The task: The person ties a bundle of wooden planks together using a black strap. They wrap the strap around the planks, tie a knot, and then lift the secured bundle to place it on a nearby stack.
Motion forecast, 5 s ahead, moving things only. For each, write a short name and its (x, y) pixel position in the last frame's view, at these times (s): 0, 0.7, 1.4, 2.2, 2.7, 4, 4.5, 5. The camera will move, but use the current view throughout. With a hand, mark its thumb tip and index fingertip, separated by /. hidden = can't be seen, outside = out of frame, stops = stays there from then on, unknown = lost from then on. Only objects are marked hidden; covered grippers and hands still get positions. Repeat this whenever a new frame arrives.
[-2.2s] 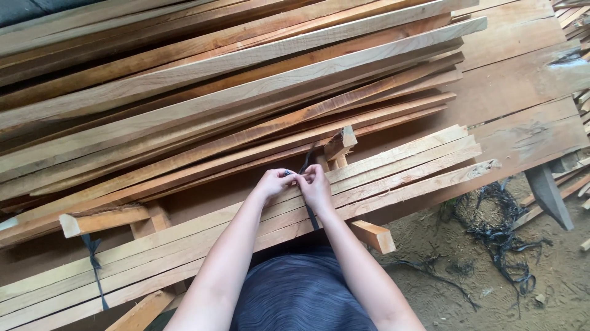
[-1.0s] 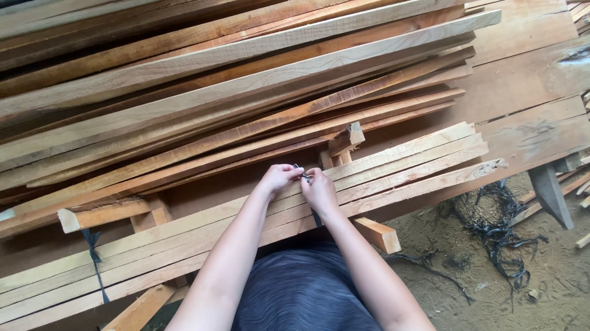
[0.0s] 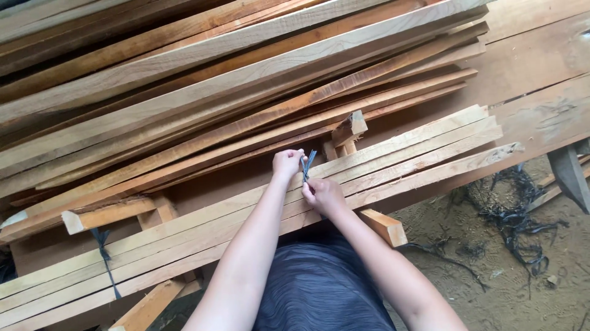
bundle of wooden planks: (258, 213) (258, 213) (258, 213) (258, 213) (258, 213) (250, 222) (240, 230) (219, 233)
black tying strap: (306, 170) (305, 166) (307, 183) (317, 189) (318, 190) (312, 169) stops
left hand: (305, 154)/(304, 158) (302, 159)/(301, 162) (305, 148)/(307, 153) (309, 167)/(308, 167) (309, 169)/(309, 167) (272, 241)/(269, 207) (273, 261)/(270, 254) (223, 260)/(231, 254)
right hand: (305, 185)/(313, 194) (301, 178)/(307, 190) (310, 169)/(311, 172) (303, 149)/(306, 161) (305, 141)/(304, 152) (305, 236)/(303, 196) (280, 237)/(279, 203) (230, 226)/(251, 193)

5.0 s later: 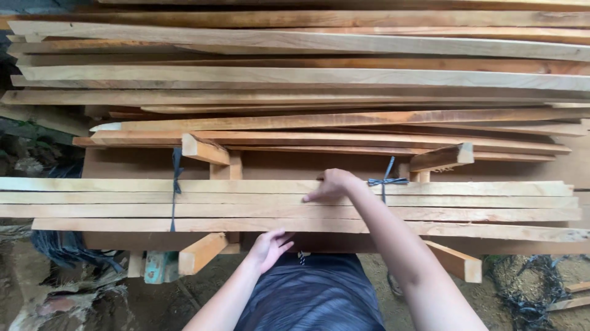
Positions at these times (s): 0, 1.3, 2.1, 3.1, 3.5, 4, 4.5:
bundle of wooden planks: (286, 206) (288, 226) (308, 222) (312, 224) (297, 225) (256, 220) (259, 216)
black tying strap: (384, 183) (395, 240) (386, 227) (380, 227) (386, 231) (382, 246) (365, 223)
left hand: (280, 232)/(286, 230) (296, 258)/(285, 258) (407, 208)/(378, 207) (413, 206)/(386, 207) (368, 227)/(373, 217) (220, 261)/(232, 255) (151, 234)/(177, 219)
right hand: (303, 203)/(322, 183) (320, 246)/(324, 213) (403, 248)/(396, 246) (440, 209)/(408, 216) (376, 249)/(370, 258) (212, 213)/(220, 198) (121, 202)/(153, 202)

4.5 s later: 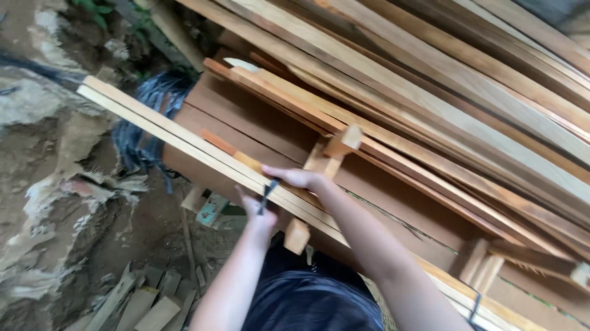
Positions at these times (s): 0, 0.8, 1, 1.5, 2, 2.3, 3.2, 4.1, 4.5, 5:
bundle of wooden planks: (346, 234) (345, 234) (351, 239) (360, 256) (377, 265) (383, 268) (357, 246) (377, 221) (403, 230) (408, 240)
black tying strap: (475, 311) (469, 296) (474, 311) (477, 327) (460, 321) (464, 319) outside (472, 260) (470, 274) (459, 270)
left hand: (234, 195)/(257, 191) (265, 184)/(270, 192) (263, 190)/(266, 198) (350, 289)/(345, 283) (366, 277)/(386, 254) (370, 277)/(390, 254) (359, 243)/(356, 246) (367, 212)/(353, 215) (395, 251)/(380, 259) (461, 258)/(448, 234)
right hand: (261, 169)/(269, 175) (255, 173)/(263, 176) (278, 169)/(280, 168) (412, 261)/(409, 258) (413, 308)/(428, 286) (418, 312)/(432, 291) (384, 236)/(374, 249) (404, 219)/(413, 218) (446, 252)/(438, 257) (518, 296)/(460, 290)

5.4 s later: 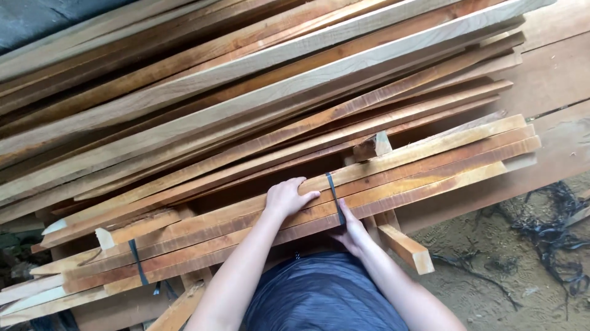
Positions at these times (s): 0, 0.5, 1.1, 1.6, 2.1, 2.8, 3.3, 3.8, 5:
bundle of wooden planks: (263, 223) (267, 226) (264, 227) (256, 234) (204, 264) (176, 263) (187, 258) (212, 246) (256, 234)
black tying strap: (335, 198) (335, 200) (338, 194) (342, 195) (342, 195) (342, 195) (342, 195) (342, 195) (331, 182)
left hand: (316, 194)/(304, 180) (317, 194)/(305, 181) (304, 240)/(307, 203) (300, 237)/(293, 216) outside/(88, 317) (36, 320)/(88, 300) (58, 317)/(103, 287) (131, 299)/(151, 292) (266, 229)/(244, 211)
right hand: (338, 193)/(342, 208) (345, 193)/(343, 202) (344, 190)/(346, 207) (313, 244)/(323, 248) (160, 297)/(159, 285) (76, 285)/(118, 256) (77, 287)/(122, 254) (120, 285)/(113, 271) (269, 232)/(292, 200)

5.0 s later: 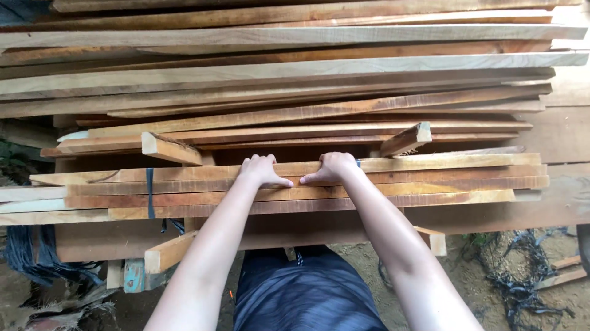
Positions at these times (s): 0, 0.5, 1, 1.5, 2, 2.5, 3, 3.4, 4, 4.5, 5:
bundle of wooden planks: (281, 188) (284, 201) (284, 210) (281, 217) (300, 214) (303, 216) (305, 213) (299, 216) (290, 222) (254, 224) (230, 225)
black tying strap: (359, 165) (367, 186) (369, 199) (367, 202) (360, 209) (359, 206) (362, 209) (359, 214) (373, 211) (372, 213) (355, 216)
left hand: (292, 187)/(272, 168) (285, 209)/(274, 179) (278, 226)/(274, 196) (312, 199)/(302, 196) (384, 193)/(369, 195) (381, 190)/(368, 191) (405, 191)/(387, 195) (397, 195)/(374, 204) (301, 231)/(296, 188) (246, 236)/(250, 211) (228, 238)/(232, 211)
right hand: (300, 185)/(322, 168) (311, 209)/(330, 175) (327, 229)/(333, 193) (326, 228)/(330, 192) (381, 226)/(366, 230) (409, 195)/(375, 199) (412, 194)/(376, 198) (404, 202)/(375, 196) (317, 242)/(321, 220) (278, 240)/(278, 213) (231, 233)/(239, 209)

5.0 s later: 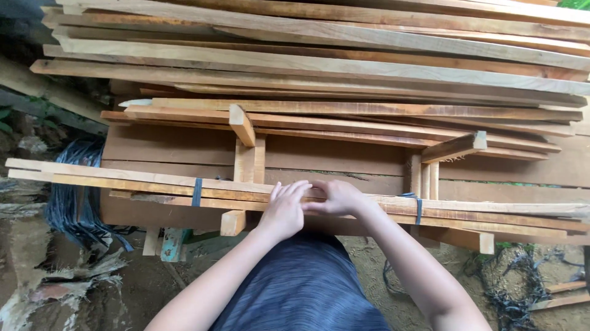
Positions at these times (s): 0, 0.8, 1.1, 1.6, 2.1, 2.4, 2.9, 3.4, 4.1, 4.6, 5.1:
bundle of wooden planks: (304, 200) (289, 197) (295, 195) (293, 194) (304, 204) (320, 207) (332, 205) (314, 206) (313, 205) (309, 188) (313, 184)
black tying strap: (419, 209) (394, 198) (400, 195) (401, 194) (415, 202) (416, 203) (424, 198) (415, 226) (418, 227) (404, 165) (403, 168)
left hand: (303, 212)/(308, 188) (166, 213)/(188, 208) (178, 199)/(196, 200) (235, 235)/(238, 239) (334, 231)/(335, 198) (320, 221)/(330, 192) (325, 219)/(335, 189) (329, 219)/(335, 187) (330, 217)/(335, 189) (328, 215)/(339, 188) (322, 205)/(338, 190)
right hand: (306, 207)/(309, 188) (193, 175)/(206, 182) (203, 174)/(211, 184) (263, 168)/(270, 165) (353, 220)/(362, 200) (372, 229)/(374, 195) (372, 206)/(379, 195) (338, 184)/(346, 196) (335, 180)/(338, 194) (331, 171)/(349, 178) (332, 169)/(348, 172)

